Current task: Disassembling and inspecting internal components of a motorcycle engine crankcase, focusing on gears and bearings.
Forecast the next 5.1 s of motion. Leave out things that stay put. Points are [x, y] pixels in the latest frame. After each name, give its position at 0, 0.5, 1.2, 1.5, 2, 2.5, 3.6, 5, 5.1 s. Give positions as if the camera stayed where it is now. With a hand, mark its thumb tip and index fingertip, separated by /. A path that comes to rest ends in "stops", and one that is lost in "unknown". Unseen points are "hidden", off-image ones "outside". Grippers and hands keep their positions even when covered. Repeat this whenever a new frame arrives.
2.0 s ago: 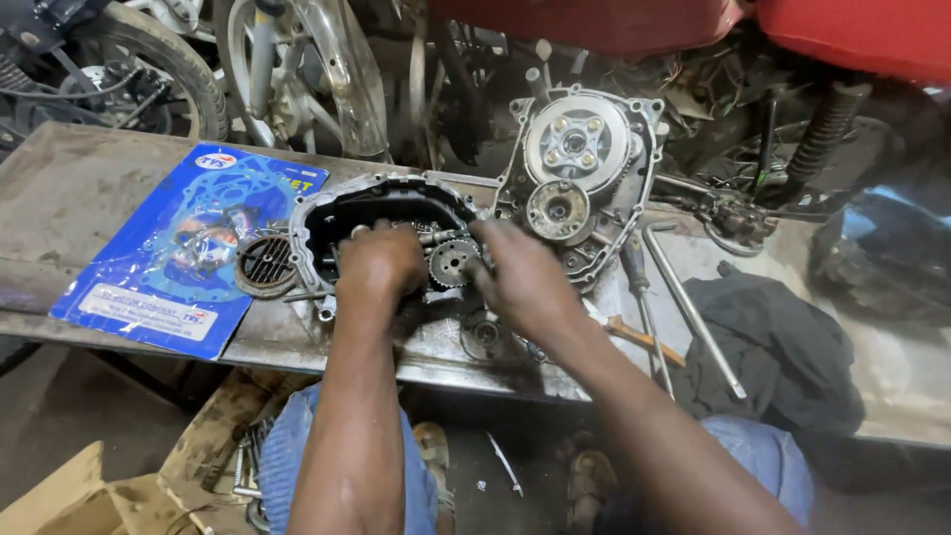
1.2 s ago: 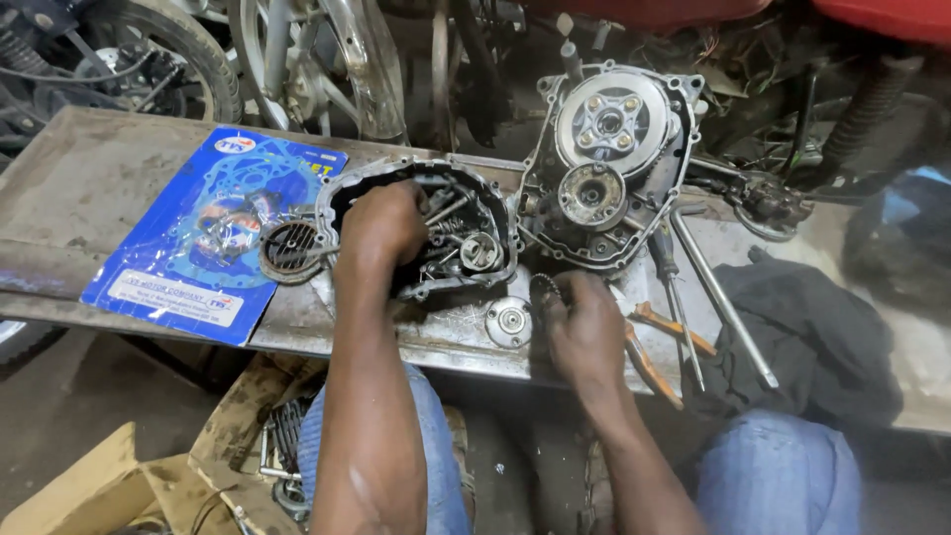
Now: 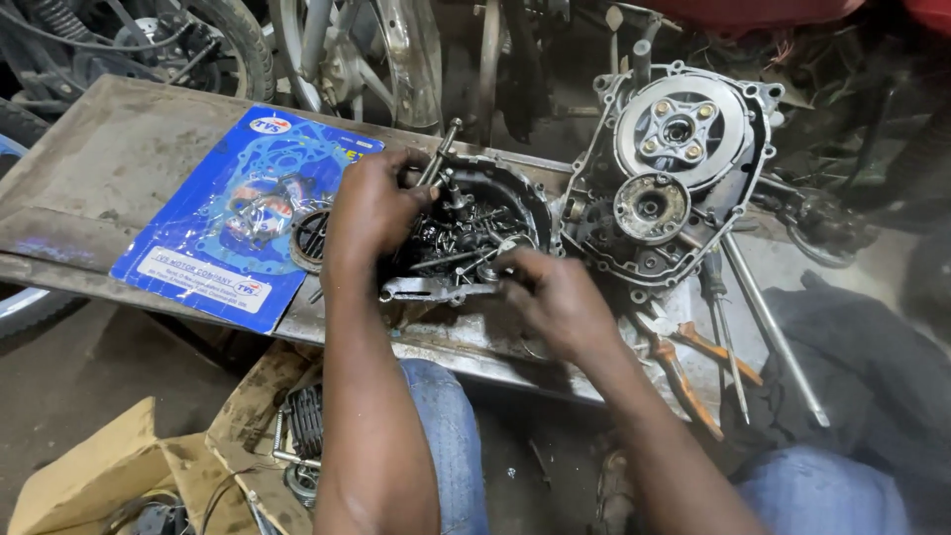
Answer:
bunch of long engine bolts: [432, 169] [416, 187] [402, 210] [404, 207] [388, 203] [388, 204] [393, 228] stops
long steel shaft: [453, 259] [453, 259] [453, 259] [453, 259] [453, 259] [453, 259] [449, 297] [465, 313] [465, 313]
left hand: [434, 196]/[428, 171] [437, 190]/[432, 159] [421, 225]/[426, 201] [422, 219]/[429, 193] [395, 195]/[400, 173] [394, 193]/[399, 174] [408, 223]/[416, 204] [397, 223]/[408, 203] [398, 223]/[409, 203]
right hand: [499, 301]/[489, 279] [531, 257]/[530, 244] [466, 261]/[449, 245] [471, 250]/[461, 229] [461, 232]/[468, 242] [522, 232]/[542, 239] [496, 267]/[479, 271] [448, 256]/[438, 262] [459, 248]/[446, 257]

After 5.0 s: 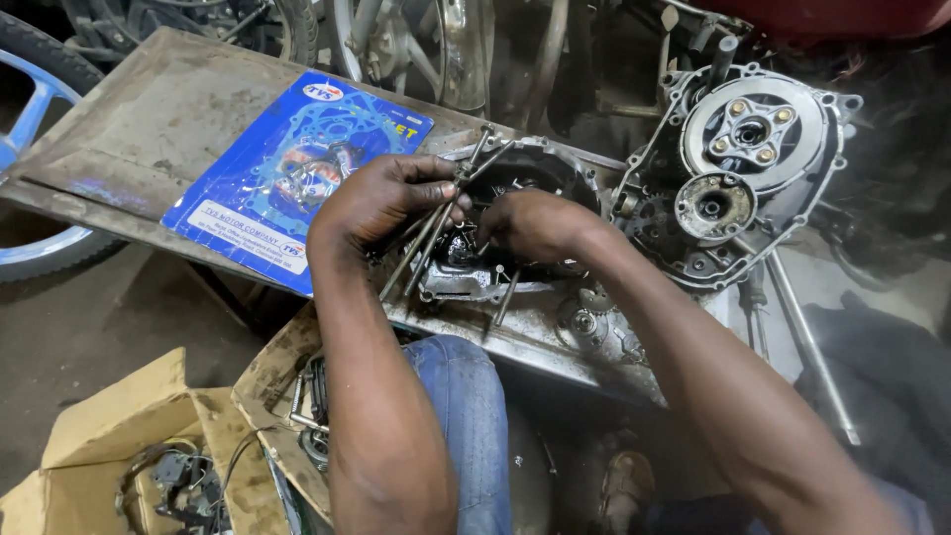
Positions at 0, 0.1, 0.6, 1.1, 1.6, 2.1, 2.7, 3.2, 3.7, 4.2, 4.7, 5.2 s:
bunch of long engine bolts: [446, 208] [447, 206] [444, 209] [443, 208] [443, 212] [443, 212] [456, 222] [408, 264] [395, 269] [393, 277] [395, 289] [420, 298]
black timing chain: hidden hidden hidden hidden hidden [552, 195] [604, 179] [405, 105] [368, 203] stops
left hand: [457, 197]/[468, 179] [458, 198]/[469, 179] [466, 207]/[473, 187] [464, 208]/[473, 191] [466, 210]/[475, 193] [454, 198]/[464, 178] [476, 201]/[483, 189] [487, 223]/[490, 229] [491, 210]/[493, 217] [529, 252]/[484, 231] [534, 259]/[497, 218] [526, 238]/[503, 206]
right hand: [495, 237]/[483, 243] [506, 231]/[491, 239] [481, 245]/[483, 248] [510, 237]/[499, 240] [517, 234]/[511, 237] [613, 147]/[604, 145] outside outside [401, 149]/[383, 120] [572, 277]/[567, 274] [563, 274]/[553, 266] [557, 285]/[558, 273]

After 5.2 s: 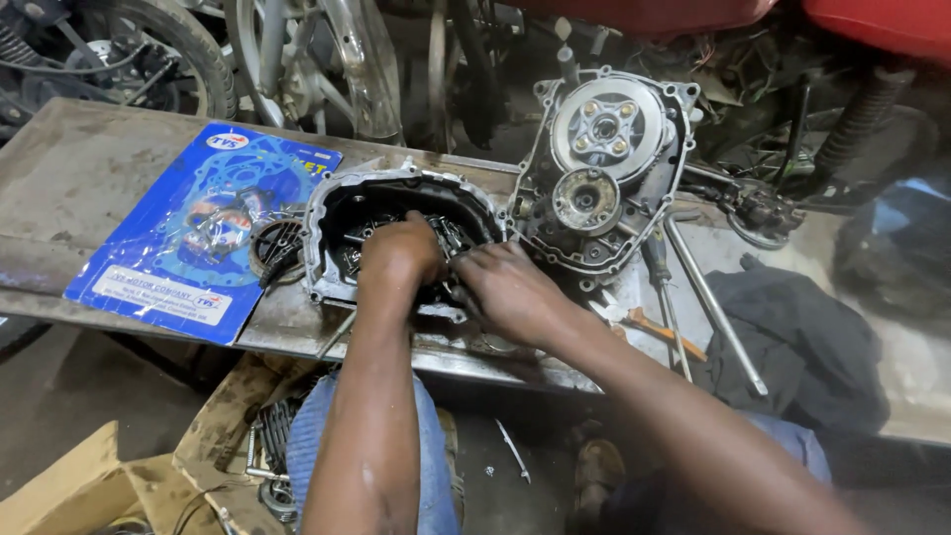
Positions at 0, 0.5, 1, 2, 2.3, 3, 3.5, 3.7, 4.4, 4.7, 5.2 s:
open crankcase cover: [404, 242] [410, 243] [417, 248] [409, 260] [419, 265] stops
bunch of long engine bolts: [340, 330] [345, 306] [350, 278] [321, 278] [327, 280] [330, 282] [332, 275] [335, 277] [320, 263] [313, 270] [316, 270]
metal piston: hidden [463, 288] [456, 299] [439, 294] [454, 316] [456, 274] [447, 244] [407, 224] [376, 203] [363, 208] [366, 210]
small toothed sprocket: hidden hidden hidden [365, 252] [367, 262] [368, 265] [376, 256] [379, 242] [351, 231] [335, 231] [339, 231]
dipstick with black cap: hidden hidden [354, 192] [342, 207] [354, 208] [355, 212] [361, 197] [365, 180] [316, 157] [305, 173] [310, 175]
left hand: [434, 255]/[412, 228] [395, 235]/[400, 227] [372, 245]/[367, 230] [360, 243]/[359, 231] [372, 249]/[372, 236] [373, 249]/[370, 241] [383, 235]/[385, 226] [401, 215]/[397, 200] [359, 195]/[357, 175] [348, 200]/[339, 193] [351, 201]/[342, 190]
right hand: [460, 296]/[462, 284] [474, 306]/[474, 291] [465, 312]/[472, 303] [460, 301]/[462, 291] [483, 322]/[478, 317] [471, 269]/[474, 281] [473, 237]/[467, 247] [419, 223]/[427, 235] [411, 192]/[400, 213] [438, 309]/[386, 275] [396, 308]/[387, 268]

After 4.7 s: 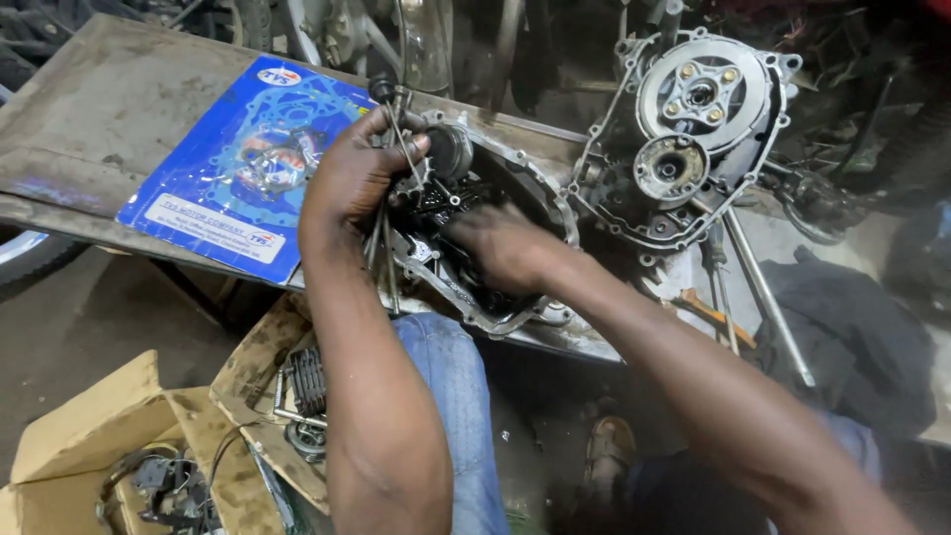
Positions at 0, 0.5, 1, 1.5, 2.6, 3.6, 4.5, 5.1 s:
metal piston: [447, 152] [449, 154] [454, 159] [458, 159] [436, 155] [432, 154] [420, 139] [424, 138]
dipstick with black cap: [389, 108] [392, 112] [402, 114] [406, 113] [376, 110] [370, 113] [355, 101] [362, 100]
left hand: [430, 142]/[420, 134] [431, 144]/[422, 131] [439, 148]/[429, 136] [440, 147]/[433, 138] [413, 142]/[408, 134] [411, 143]/[406, 132] [402, 129]/[393, 120] [407, 128]/[399, 122]
right hand: [494, 267]/[443, 228] [451, 263]/[443, 221] [503, 230]/[507, 248] [502, 224]/[504, 247] [564, 270]/[530, 280] [444, 235]/[444, 234] [521, 241]/[483, 239] [512, 237]/[478, 199]

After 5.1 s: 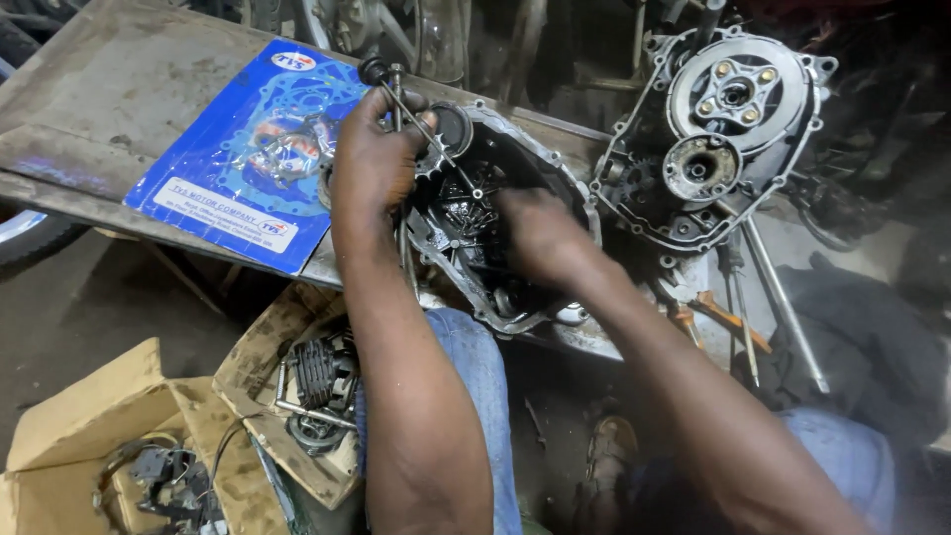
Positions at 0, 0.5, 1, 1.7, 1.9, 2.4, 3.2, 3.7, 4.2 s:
right hand: [532, 235]/[497, 194] [543, 301]/[500, 282] [553, 299]/[515, 289] [558, 278]/[536, 284] [572, 270]/[538, 259] [546, 216]/[520, 188] [541, 223]/[508, 197] [525, 239]/[516, 183] [515, 222]/[501, 208]

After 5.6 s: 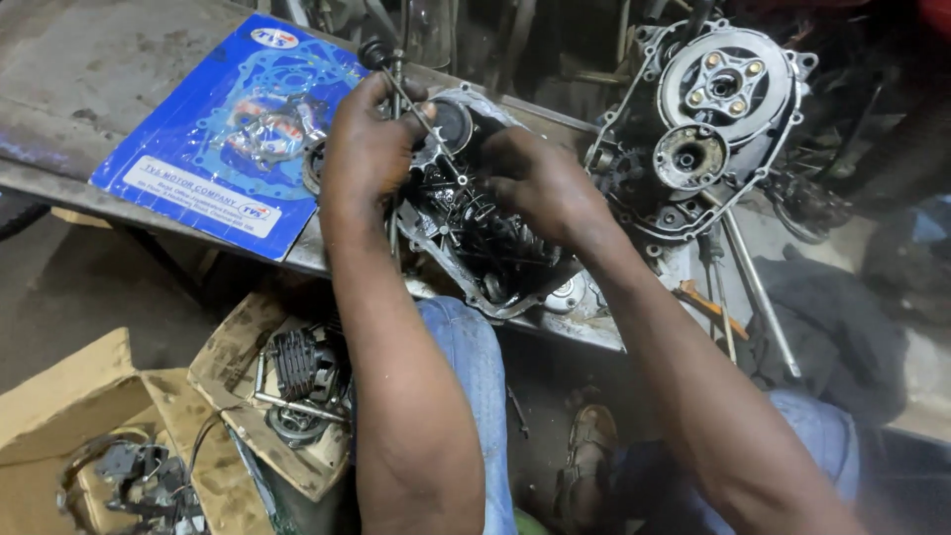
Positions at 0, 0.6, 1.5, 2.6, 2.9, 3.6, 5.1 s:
bunch of long engine bolts: [395, 184] [398, 179] [404, 178] [411, 168] [417, 156] [409, 156] [474, 144]
metal piston: [449, 126] [448, 114] [446, 112] [461, 138] [462, 146] [452, 150] hidden
small toothed sprocket: [426, 149] [427, 140] [429, 138] [441, 145] [446, 150] hidden hidden
dipstick with black cap: [388, 74] [382, 64] [381, 64] [399, 64] [413, 67] [400, 70] [474, 88]
left hand: [431, 109]/[422, 105] [429, 100]/[422, 88] [429, 99]/[418, 85] [446, 106]/[435, 93] [452, 111]/[438, 104] [444, 113]/[433, 102] [498, 137]/[471, 95]
right hand: [487, 187]/[480, 154] [519, 218]/[506, 192] [522, 205]/[500, 164] [611, 205]/[601, 206] [621, 209]/[611, 212] [507, 169]/[484, 169] [609, 245]/[607, 230]

